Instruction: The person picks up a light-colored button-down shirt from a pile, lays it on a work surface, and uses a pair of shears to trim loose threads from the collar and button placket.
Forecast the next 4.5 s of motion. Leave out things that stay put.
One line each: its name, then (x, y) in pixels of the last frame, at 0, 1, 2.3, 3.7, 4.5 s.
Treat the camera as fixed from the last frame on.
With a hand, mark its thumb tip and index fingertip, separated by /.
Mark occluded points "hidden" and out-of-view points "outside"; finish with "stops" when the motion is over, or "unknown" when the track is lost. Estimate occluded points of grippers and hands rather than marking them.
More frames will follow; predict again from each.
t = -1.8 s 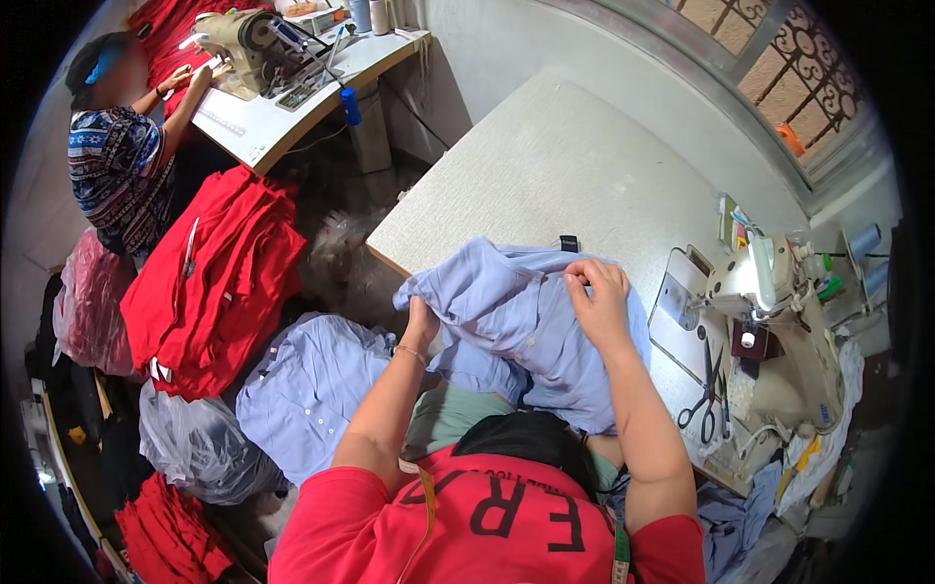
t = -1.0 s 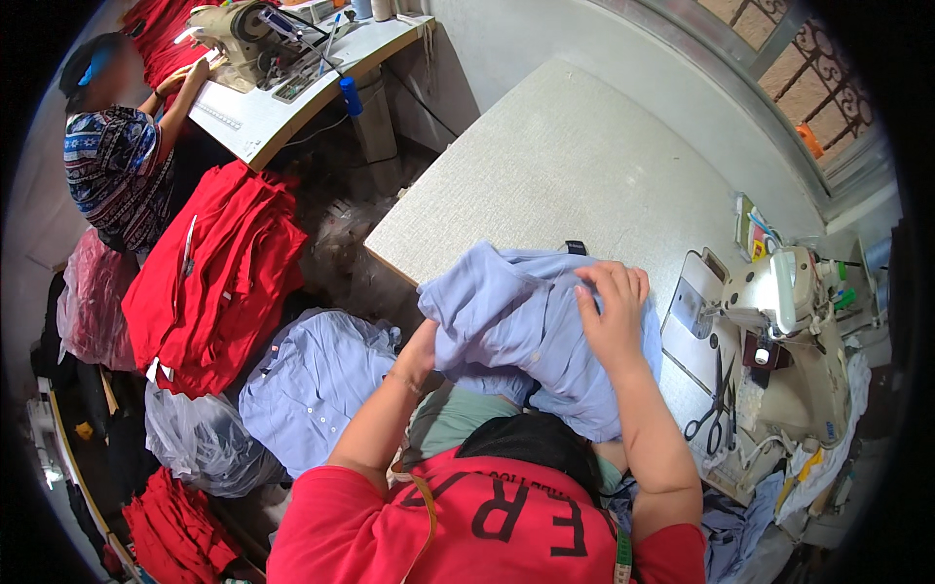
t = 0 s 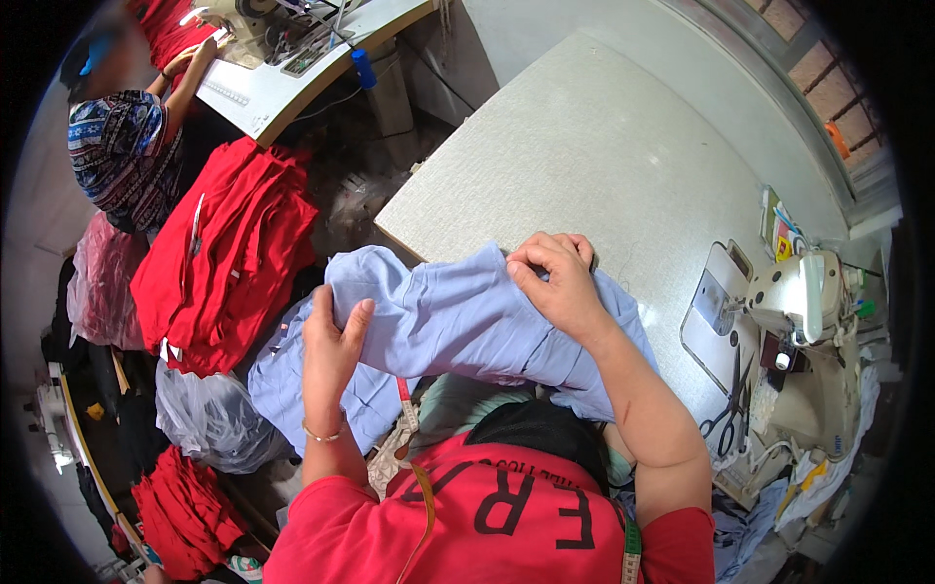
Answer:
light blue button-down shirt: (475, 321) (522, 343) (540, 347) (514, 350) (519, 365)
small thread snips with blue handle: (744, 404) (744, 404) (744, 404) (660, 386) (552, 346)
left hand: (365, 299)/(343, 294) (494, 283)/(485, 286) (473, 287)/(476, 293) (511, 324)/(508, 321) (529, 342)/(525, 339)
right hand: (513, 270)/(514, 272) (507, 279)/(510, 281) (536, 278)/(532, 271) (671, 389)/(680, 370) (558, 346)/(570, 338)

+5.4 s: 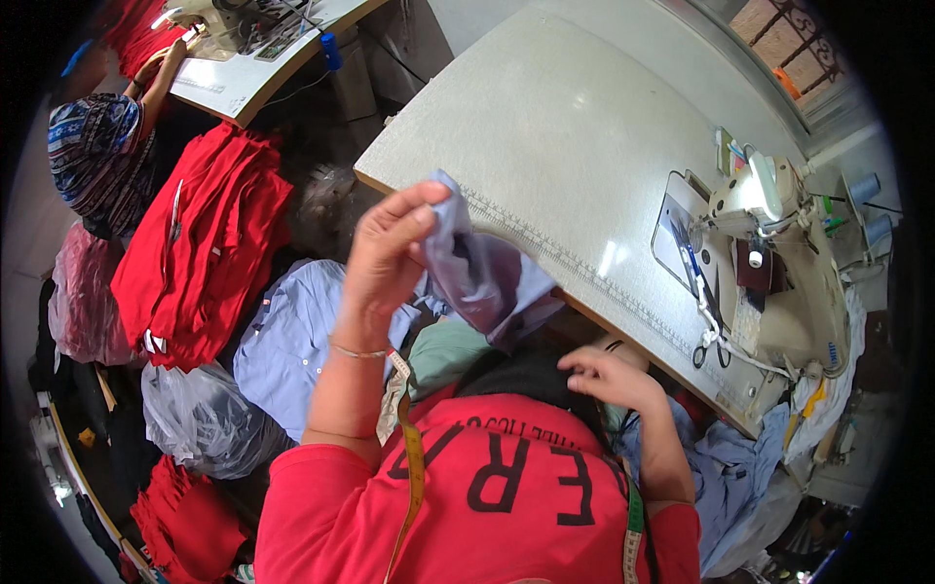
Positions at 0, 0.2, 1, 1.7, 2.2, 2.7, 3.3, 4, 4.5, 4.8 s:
light blue button-down shirt: (485, 274) (438, 269) (292, 262) (273, 355) (202, 367) (248, 370) (272, 359) (348, 333) stops
light blue button-down shirt: (723, 489) (723, 489) hidden hidden hidden hidden hidden (709, 521) (719, 525) (778, 532)
left hand: (429, 214)/(440, 188) (326, 202)/(353, 119) (97, 293)/(108, 266) (98, 388)/(93, 370) (96, 511)/(83, 493) (85, 453)/(73, 433) (269, 486)/(272, 476) (554, 396)/(566, 379) (614, 441)/(625, 430) (654, 499)/(696, 482)
right hand: (573, 383)/(566, 356) (547, 338)/(560, 291) (544, 88)/(523, 64) (319, 148)/(293, 161) (282, 123)/(273, 129) (301, 161)/(274, 194) (398, 270)/(386, 264) (661, 509)/(675, 504) (688, 547)/(696, 545) (673, 534)/(690, 527)

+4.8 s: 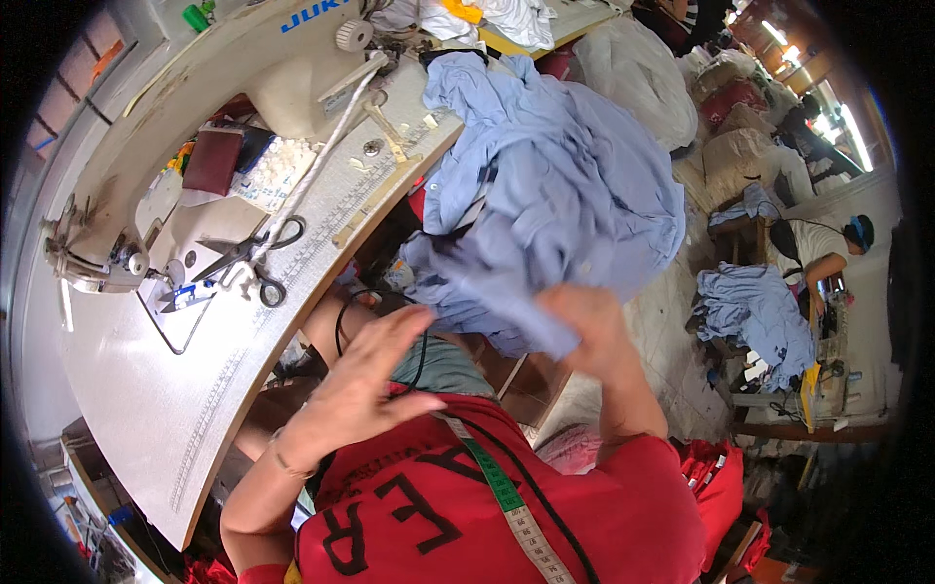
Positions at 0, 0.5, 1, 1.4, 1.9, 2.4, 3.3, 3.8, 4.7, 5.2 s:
light blue button-down shirt: (533, 241) (183, 437) (106, 396) (102, 505) (178, 440) (185, 423) (190, 420) (187, 424) (178, 437) (180, 437)
right hand: (537, 333)/(532, 307) (350, 251)/(256, 203) unknown

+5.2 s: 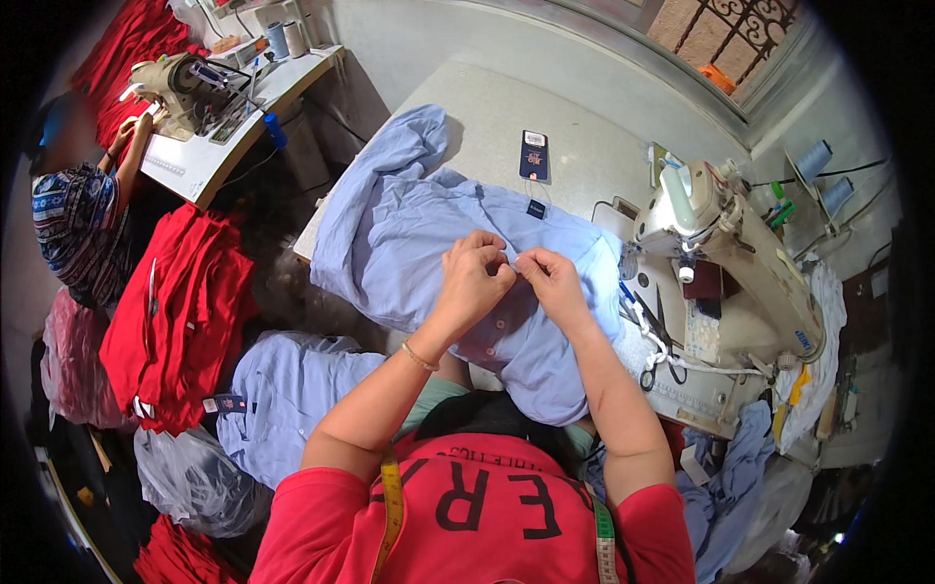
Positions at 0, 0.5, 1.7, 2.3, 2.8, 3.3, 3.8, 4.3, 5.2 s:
light blue button-down shirt: (475, 277) (470, 279) (463, 277) (479, 280) (479, 283) (478, 287) (492, 298) (506, 307) (507, 219)
left hand: (505, 270)/(499, 268) (506, 270)/(502, 270) (311, 211)/(314, 209) (442, 233)/(448, 228) (484, 233)/(487, 230) (501, 247)/(491, 254) (539, 234)/(518, 263) (528, 268)/(524, 261) (589, 70)/(586, 77)
right hand: (518, 261)/(514, 266) (520, 259)/(515, 266) (529, 256)/(523, 262) (514, 273)/(519, 267) (528, 280)/(526, 272) (535, 285)/(532, 277) (558, 306)/(556, 301) (557, 307)/(557, 302) (503, 183)/(524, 152)

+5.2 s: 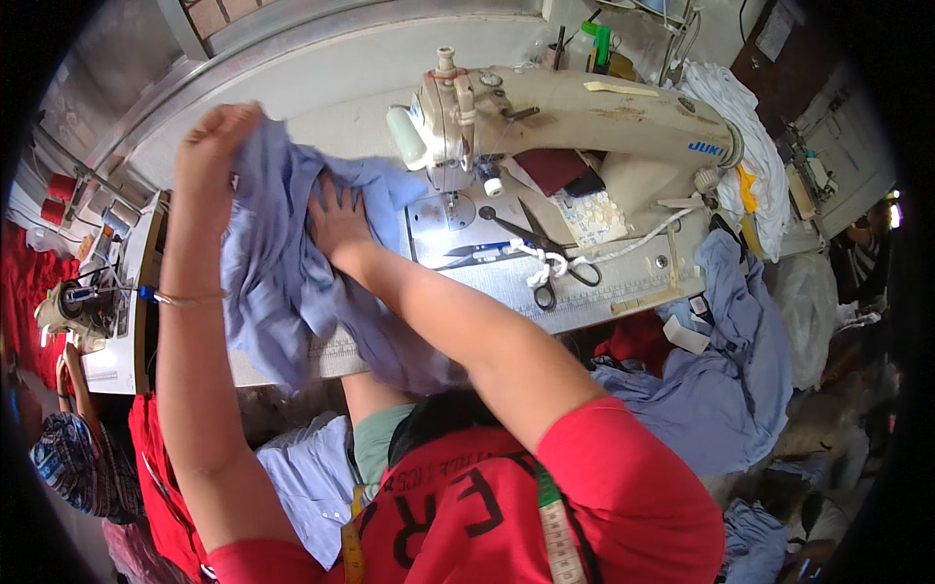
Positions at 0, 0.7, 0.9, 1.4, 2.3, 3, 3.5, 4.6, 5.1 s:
small thread snips with blue handle: (476, 251) (472, 257) (476, 241) (410, 282) stops
left hand: (254, 111)/(257, 117) (371, 286)/(381, 280) (377, 289)/(380, 271) (379, 280)/(380, 260) (377, 280)/(379, 260) (382, 285)/(379, 261) (379, 286)/(371, 256) stops
right hand: (312, 226)/(312, 187) (502, 267)/(485, 250) (495, 249)/(485, 239) (419, 295)/(420, 277) stops

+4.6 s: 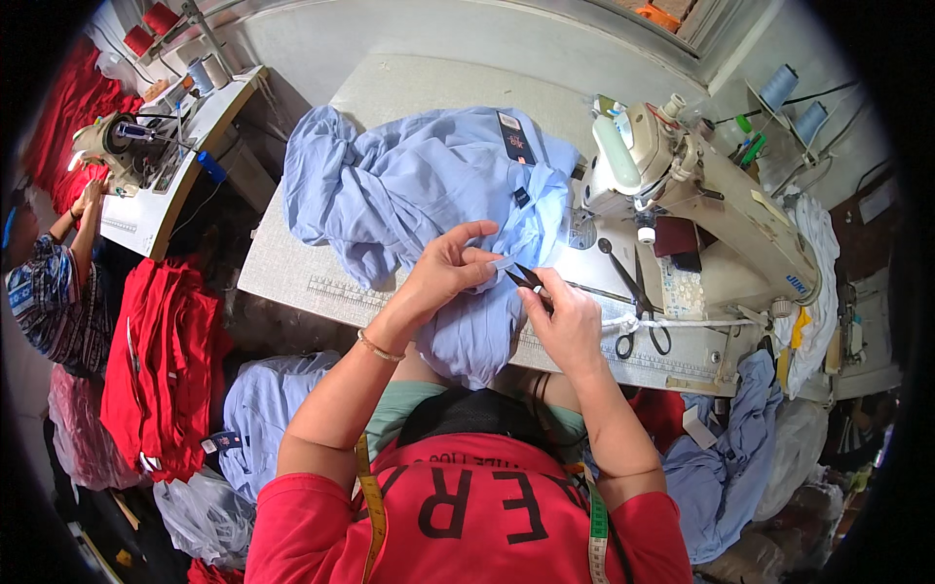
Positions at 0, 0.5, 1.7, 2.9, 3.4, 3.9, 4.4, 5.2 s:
small thread snips with blue handle: (529, 279) (527, 280) (521, 274) (510, 298) (524, 287) (548, 268) (525, 287) (541, 292)
left hand: (495, 270)/(497, 231) (494, 270)/(496, 233) (499, 276)/(497, 229) (494, 281)/(496, 227) (495, 282)/(495, 226) (482, 280)/(482, 236) (494, 298)/(491, 289) (495, 275)/(497, 281)
right hand: (525, 293)/(536, 277) (523, 294)/(534, 278) (514, 288)/(510, 286) (524, 285)/(506, 271) (518, 292)/(520, 273) (541, 267)/(543, 253) (518, 278)/(520, 266) (528, 298)/(537, 283)

